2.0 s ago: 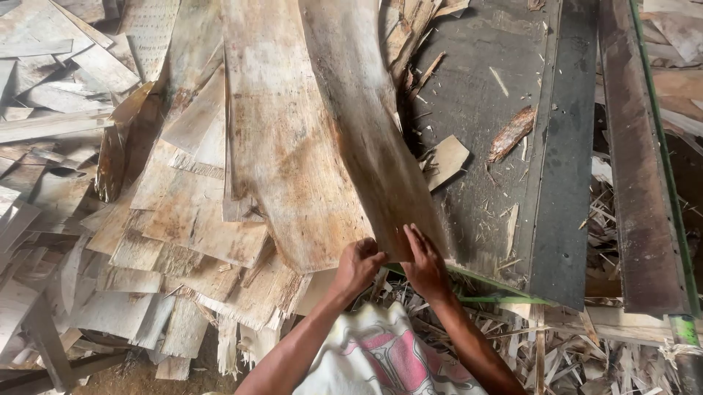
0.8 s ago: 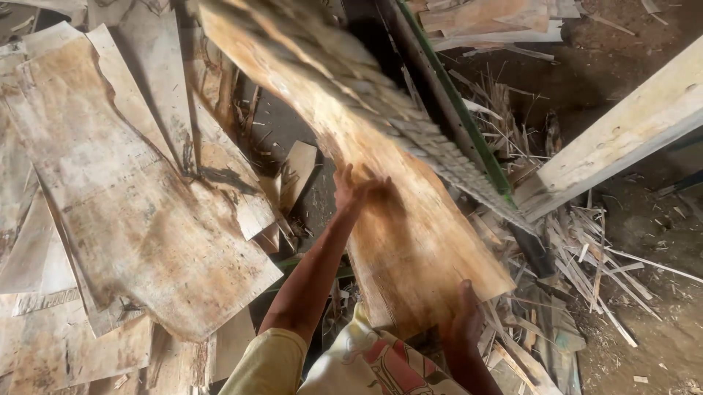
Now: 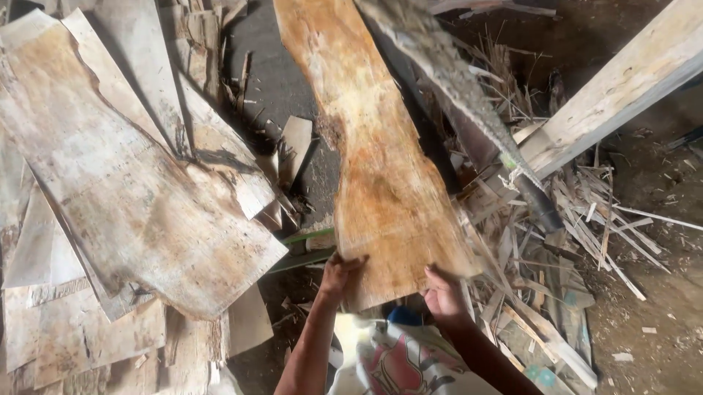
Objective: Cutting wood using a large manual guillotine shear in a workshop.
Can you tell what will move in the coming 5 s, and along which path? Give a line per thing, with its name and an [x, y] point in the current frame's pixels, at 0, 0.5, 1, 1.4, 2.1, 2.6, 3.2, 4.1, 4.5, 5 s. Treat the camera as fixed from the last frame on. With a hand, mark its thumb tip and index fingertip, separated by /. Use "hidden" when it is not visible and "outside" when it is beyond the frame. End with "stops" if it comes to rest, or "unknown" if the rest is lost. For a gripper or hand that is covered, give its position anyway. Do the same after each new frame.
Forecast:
long veneer sheet with a bark knot on its wavy edge: [368, 132] [381, 115] [381, 114] [383, 113] [378, 115] [380, 115] [376, 96] [370, 119] [375, 118] [363, 101]
green guillotine blade arm with black handle: [467, 121] [467, 121] [498, 45] [482, 40] [439, 62] [440, 60] [451, 56] [455, 58] [458, 64] [475, 50]
left hand: [359, 263]/[359, 256] [377, 253]/[371, 237] [385, 252]/[381, 244] [380, 239]/[380, 228] [383, 234]/[380, 227] [380, 222]/[380, 216] [371, 182]/[369, 172] [364, 236]/[344, 224] [449, 211]/[414, 186] [403, 190]/[391, 181]
right hand: [430, 273]/[426, 269] [448, 285]/[439, 289] [542, 194]/[519, 202] [535, 196]/[522, 179] [504, 208]/[504, 193] [505, 213]/[506, 195] [508, 206]/[514, 191] [502, 216]/[507, 212] [498, 212]/[505, 207] [503, 213]/[505, 206]

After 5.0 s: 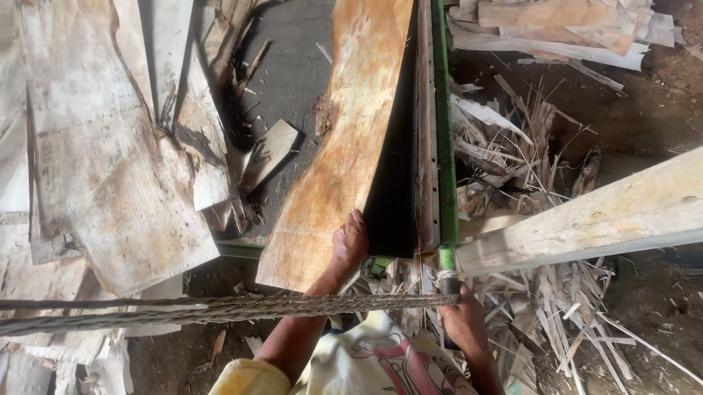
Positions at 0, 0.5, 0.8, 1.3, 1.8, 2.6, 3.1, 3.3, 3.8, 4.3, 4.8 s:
long veneer sheet with a bark knot on its wavy edge: [354, 121] [362, 127] [346, 150] [344, 159] [353, 167] [363, 164] [363, 168] [365, 164] [377, 137] [373, 133] [374, 150]
green guillotine blade arm with black handle: [437, 132] [444, 136] [437, 147] [436, 152] [437, 158] [428, 153] [421, 161] [431, 154] [436, 151] [428, 154] [429, 166]
left hand: [358, 225]/[352, 211] [310, 215]/[310, 197] [315, 256]/[315, 247] [325, 268]/[325, 250] [326, 270]/[325, 247] [340, 265]/[340, 244] [342, 269]/[339, 257] [342, 273]/[336, 268] [352, 221]/[348, 203] [347, 195]/[350, 186] [349, 196]/[347, 191]

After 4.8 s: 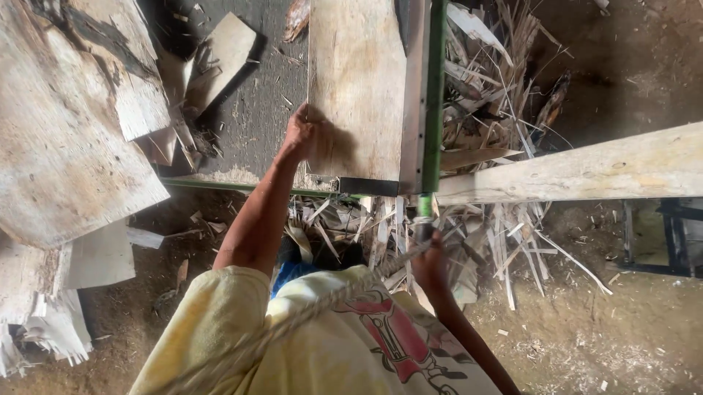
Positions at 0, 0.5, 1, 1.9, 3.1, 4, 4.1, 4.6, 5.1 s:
long veneer sheet with a bark knot on its wavy edge: [354, 60] [346, 37] [339, 12] [341, 26] [319, 74] outside outside hidden hidden
green guillotine blade arm with black handle: [426, 88] [438, 69] [436, 21] [424, 20] [400, 3] stops
left hand: [323, 121]/[321, 115] [304, 133]/[303, 130] [310, 148]/[305, 149] [315, 158]/[318, 158] [302, 150]/[301, 147] outside outside outside [95, 237]/[87, 226]
right hand: [416, 242]/[425, 230] [424, 240]/[433, 229] [430, 235]/[441, 227] [442, 237]/[439, 224] [362, 288]/[360, 277] [102, 231]/[100, 218] outside outside [209, 253]/[209, 244]

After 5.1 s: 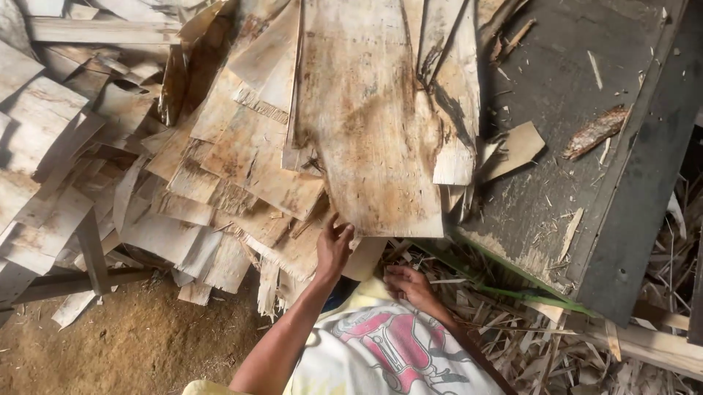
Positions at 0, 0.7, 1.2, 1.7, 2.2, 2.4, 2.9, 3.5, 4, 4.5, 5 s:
wide veneer sheet with brown stains and a ragged edge: [362, 93] [355, 82] [356, 81] [363, 88] [358, 71] [356, 73] [372, 88] [579, 149] [605, 212] [604, 208] [608, 222]
dark strip of bark: [451, 115] [451, 115] [451, 115] [451, 115] [451, 115] [451, 115] [451, 115] [451, 115] [451, 115] [451, 115] [532, 222]
left hand: [349, 227]/[336, 213] [345, 214]/[328, 201] [334, 203]/[325, 200] [316, 199]/[311, 195] [318, 191]/[317, 190] [312, 192]/[312, 193] [327, 200]/[320, 200] [514, 236]/[530, 234] [463, 245]/[485, 259] [461, 297]/[465, 285] [454, 309]/[467, 298]
right hand: [392, 278]/[388, 269] [428, 230]/[431, 227] [432, 214]/[436, 209] [434, 229]/[433, 222] [429, 212]/[425, 204] [413, 209]/[423, 197] [441, 244]/[437, 224] [596, 308]/[598, 302] [477, 293]/[476, 283] [536, 276]/[553, 261] [513, 232]/[509, 231]

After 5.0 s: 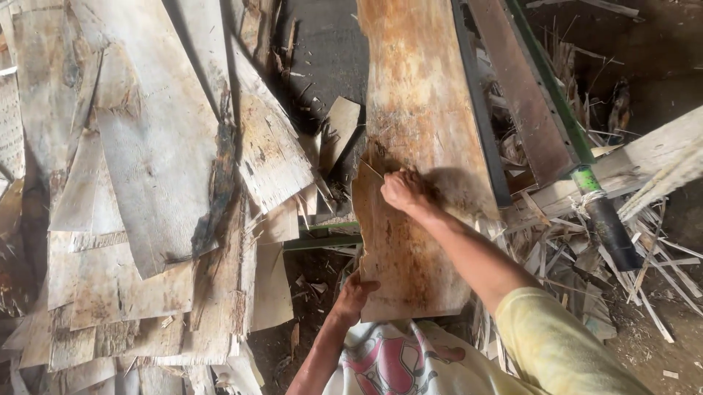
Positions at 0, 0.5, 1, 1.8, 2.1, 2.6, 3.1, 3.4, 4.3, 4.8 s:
wide veneer sheet with brown stains and a ragged edge: [417, 137] [434, 123] [435, 123] [434, 91] [436, 93] [436, 99] [430, 111] [425, 115] [429, 119] [453, 108]
green guillotine blade arm with black handle: [531, 88] [531, 88] [542, 85] [524, 66] [523, 72] [503, 98] [517, 93] [522, 92] [515, 79] [515, 79]
left hand: [370, 287]/[381, 267] [384, 264]/[387, 244] [397, 251]/[387, 235] [398, 215]/[390, 185] [402, 204]/[396, 177] [402, 210]/[394, 184] [391, 222]/[384, 196] [380, 234]/[380, 222] [410, 267]/[399, 253] [432, 199]/[448, 195]
right hand: [393, 184]/[392, 184] [505, 256]/[511, 244] [614, 217]/[584, 196] [586, 210]/[580, 188] [579, 210]/[577, 188] [530, 232]/[534, 220] [556, 218]/[558, 206] [557, 215]/[558, 202] [477, 198]/[478, 192] [455, 199]/[463, 179]

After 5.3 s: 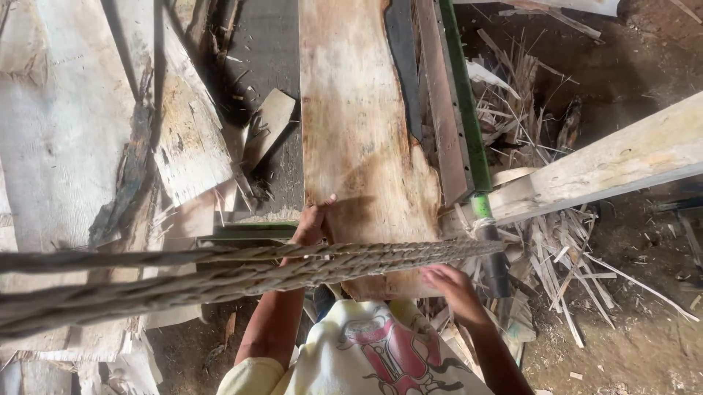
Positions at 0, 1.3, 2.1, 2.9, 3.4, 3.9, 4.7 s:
wide veneer sheet with brown stains and a ragged edge: [357, 121] [387, 116] [380, 109] [388, 121] [368, 124] [371, 138] [382, 124]
green guillotine blade arm with black handle: [453, 99] [461, 98] [443, 112] [440, 131] [453, 116] [450, 122] [461, 100]
left hand: [331, 197]/[331, 202] [370, 188]/[365, 189] [366, 160]/[363, 162] [367, 162]/[365, 167] [350, 174]/[353, 175] [347, 192]/[341, 197] [348, 146]/[353, 166]
right hand: [428, 273]/[425, 273] [490, 258]/[494, 230] [469, 253]/[477, 228] [439, 263]/[447, 251] [471, 245]/[475, 236] [482, 257]/[466, 243] [425, 310]/[425, 299]

